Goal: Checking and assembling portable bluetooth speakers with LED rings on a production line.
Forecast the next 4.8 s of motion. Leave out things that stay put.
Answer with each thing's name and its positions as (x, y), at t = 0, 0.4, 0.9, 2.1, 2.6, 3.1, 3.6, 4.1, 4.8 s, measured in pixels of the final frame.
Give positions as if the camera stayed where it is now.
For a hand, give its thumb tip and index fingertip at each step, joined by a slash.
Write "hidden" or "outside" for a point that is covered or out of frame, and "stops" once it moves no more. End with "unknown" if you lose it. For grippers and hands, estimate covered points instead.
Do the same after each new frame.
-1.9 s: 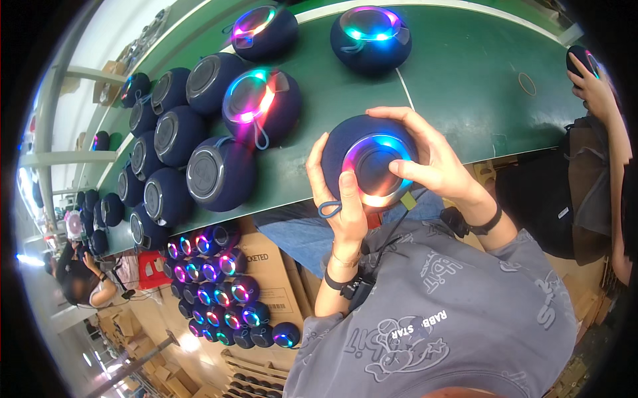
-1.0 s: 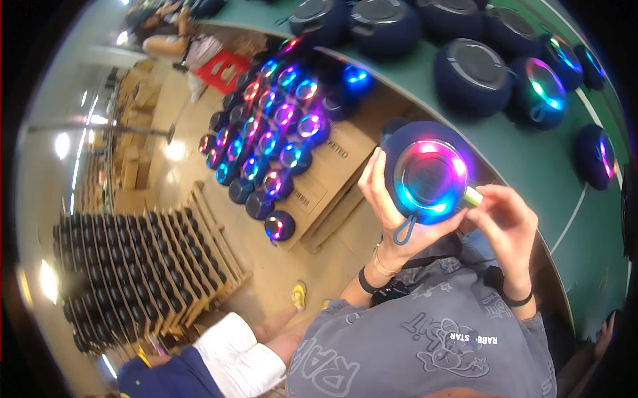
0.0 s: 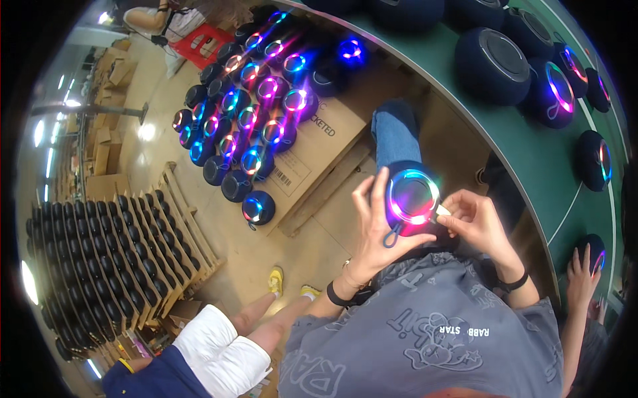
navy round speaker with LED ring: (409, 196) (425, 207) (369, 217) (284, 182) stops
small green USB drive: (443, 212) (441, 209) (463, 226) (559, 206) (587, 283) (581, 269) (574, 234) (574, 223) (577, 220)
navy round speaker with LED ring: hidden (589, 262) (589, 262) (589, 262) (589, 262) (587, 243) (567, 198) (569, 203) (544, 180)
left hand: (430, 239)/(380, 172) (416, 246)/(435, 181) (386, 241)/(363, 190) (379, 116)/(354, 78) (579, 250)/(618, 220) (563, 257)/(599, 212) (568, 173)/(562, 149) (569, 193)/(568, 164) (523, 217)/(535, 128)
right hand: (438, 220)/(442, 214) (441, 216)/(446, 207) (465, 233)/(467, 220) (557, 215)/(564, 204) (582, 283)/(590, 285) (580, 274)/(583, 267) (572, 239)/(576, 228) (572, 227)/(574, 219) (574, 227)/(575, 216)

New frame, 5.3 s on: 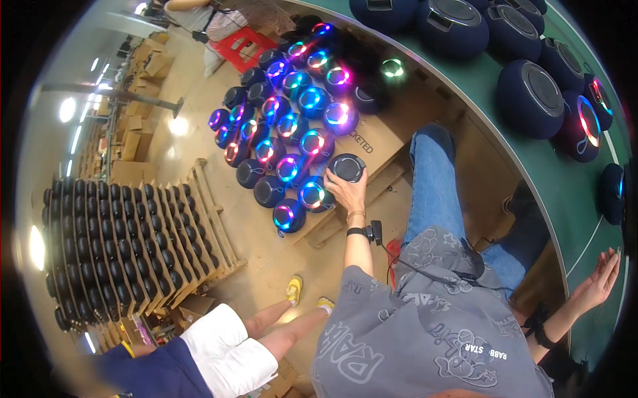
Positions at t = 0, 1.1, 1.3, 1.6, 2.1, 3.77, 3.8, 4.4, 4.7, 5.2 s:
small green USB drive: hidden (605, 273) (603, 264) (602, 255) (601, 250) (572, 264) stops
navy round speaker with LED ring: (612, 193) (615, 199) (594, 220) (577, 236) (578, 242) (576, 225) stops
right hand: (611, 263)/(615, 252) (604, 278)/(606, 270) (599, 270)/(608, 265) (598, 266)/(605, 256) (598, 260)/(602, 253) (549, 248)/(598, 234) (549, 248)/(598, 234) (547, 253)/(597, 235) (596, 259)/(598, 227) (595, 236)/(594, 212)

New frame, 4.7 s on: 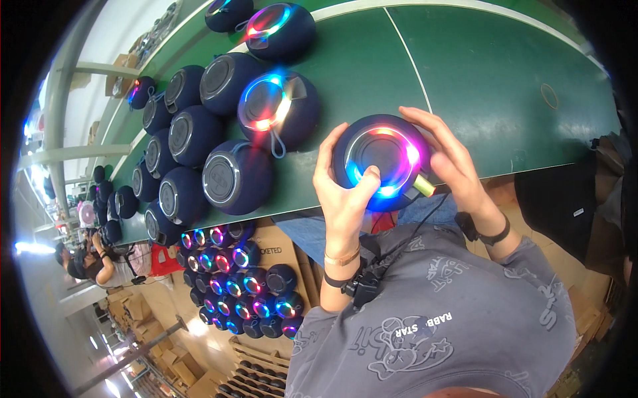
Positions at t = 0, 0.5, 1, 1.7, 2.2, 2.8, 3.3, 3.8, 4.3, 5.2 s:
small green USB drive: (424, 185) (423, 187) (438, 201) hidden hidden (439, 168) (329, 278) (338, 264) (359, 263) (365, 260)
navy round speaker with LED ring: (381, 162) (380, 162) (398, 169) (411, 175) (409, 173) (393, 163) (292, 296) (320, 277) (350, 270) (327, 274)
left hand: (375, 169)/(348, 125) (375, 166)/(350, 123) (336, 177)/(358, 128) (351, 196)/(375, 130) (352, 195)/(372, 130) (417, 199)/(354, 129) (347, 284)/(259, 312) (352, 281)/(295, 280) (369, 286)/(339, 251) (350, 285)/(302, 263)
right hand: (430, 157)/(408, 111) (399, 145)/(386, 114) (418, 182)/(400, 115) (415, 185)/(409, 125) (423, 174)/(408, 122) (432, 177)/(435, 144) (340, 278)/(319, 273) (344, 270)/(336, 260) (361, 267)/(358, 261) (372, 263)/(365, 253)

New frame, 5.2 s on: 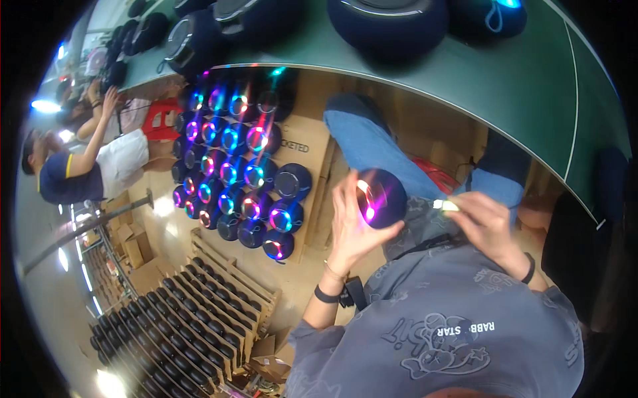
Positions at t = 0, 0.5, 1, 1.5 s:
small green USB drive: (446, 205) (531, 187) (570, 156) (556, 132)
navy round speaker with LED ring: (379, 199) (306, 142) stops
left hand: (396, 225)/(355, 173) (317, 152)/(299, 124) (307, 129)/(283, 112) unknown
right hand: (450, 213)/(452, 198) (529, 195)/(540, 178) (567, 168)/(580, 155) (555, 139)/(560, 130)

